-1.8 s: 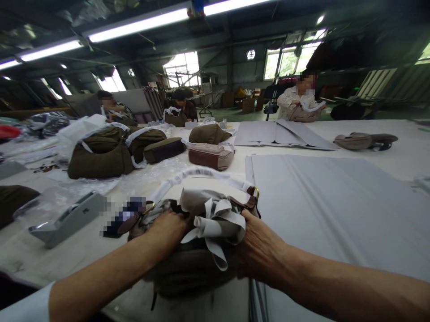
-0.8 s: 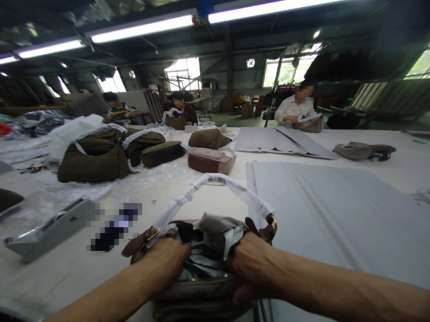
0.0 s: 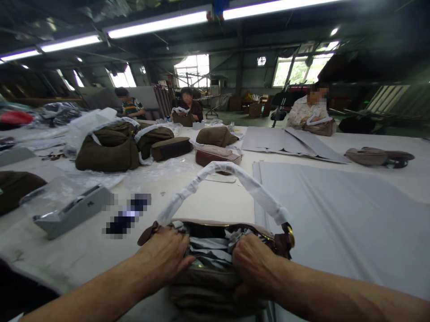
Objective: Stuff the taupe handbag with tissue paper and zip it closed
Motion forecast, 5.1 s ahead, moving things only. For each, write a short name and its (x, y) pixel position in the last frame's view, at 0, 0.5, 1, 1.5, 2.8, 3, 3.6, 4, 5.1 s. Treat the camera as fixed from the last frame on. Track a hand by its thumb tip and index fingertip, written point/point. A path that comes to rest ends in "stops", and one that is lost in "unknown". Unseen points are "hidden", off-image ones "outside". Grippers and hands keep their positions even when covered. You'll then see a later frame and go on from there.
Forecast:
taupe corduroy handbag: (212, 277) (210, 270) (213, 272) (215, 260) (210, 259) (210, 257) (217, 255) (208, 248) (208, 257)
crumpled grey tissue paper: (210, 248) (215, 243) (222, 244) (227, 239) (209, 233) (214, 232) (219, 231) (184, 233) (184, 233)
left hand: (189, 254)/(182, 248) (174, 254)/(173, 257) (195, 251)/(195, 246) (196, 225)/(201, 226) (170, 231)/(169, 237) (179, 249)/(182, 244) (185, 252)/(198, 240) (256, 244)/(258, 237) (266, 234)/(258, 242)
right hand: (238, 300)/(248, 265) (250, 262)/(250, 258) (250, 266)/(256, 264) (256, 272)/(263, 257) (244, 262)/(253, 249) (240, 264)/(241, 243) (276, 249)/(276, 228) (261, 218)/(260, 215) (265, 220)/(261, 224)

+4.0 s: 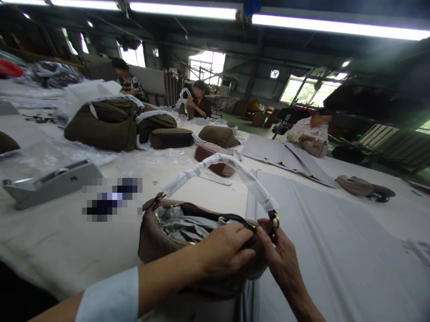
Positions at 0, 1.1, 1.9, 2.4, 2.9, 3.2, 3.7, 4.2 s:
taupe corduroy handbag: (198, 249) (199, 258) (174, 262) (174, 265) (165, 264) (165, 268) (178, 284) (179, 283)
crumpled grey tissue paper: (185, 225) (185, 225) (185, 225) (185, 225) (185, 225) (185, 225) (162, 249) (150, 248)
left hand: (250, 253)/(253, 246) (264, 245)/(254, 252) (219, 253)/(209, 261) (223, 248)/(221, 256) (197, 243)/(195, 255) (206, 249)/(200, 261) (183, 233)/(180, 250) (221, 252)/(209, 264)
right hand: (260, 227)/(257, 224) (265, 230)/(258, 233) (226, 261)/(228, 247) (236, 258)/(224, 243) (220, 264)/(209, 253) (210, 261)/(207, 250) (225, 270)/(225, 266) (226, 271)/(224, 265)

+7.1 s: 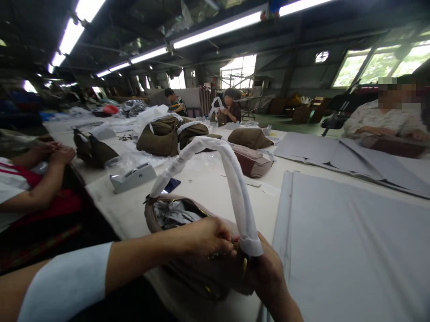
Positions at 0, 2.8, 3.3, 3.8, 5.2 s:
taupe corduroy handbag: (198, 252) (209, 232) (233, 219) (230, 230) (239, 180)
left hand: (236, 250)/(230, 252) (188, 187)/(188, 186) (179, 201)/(181, 201) (197, 266)/(200, 241) (165, 155)/(184, 155)

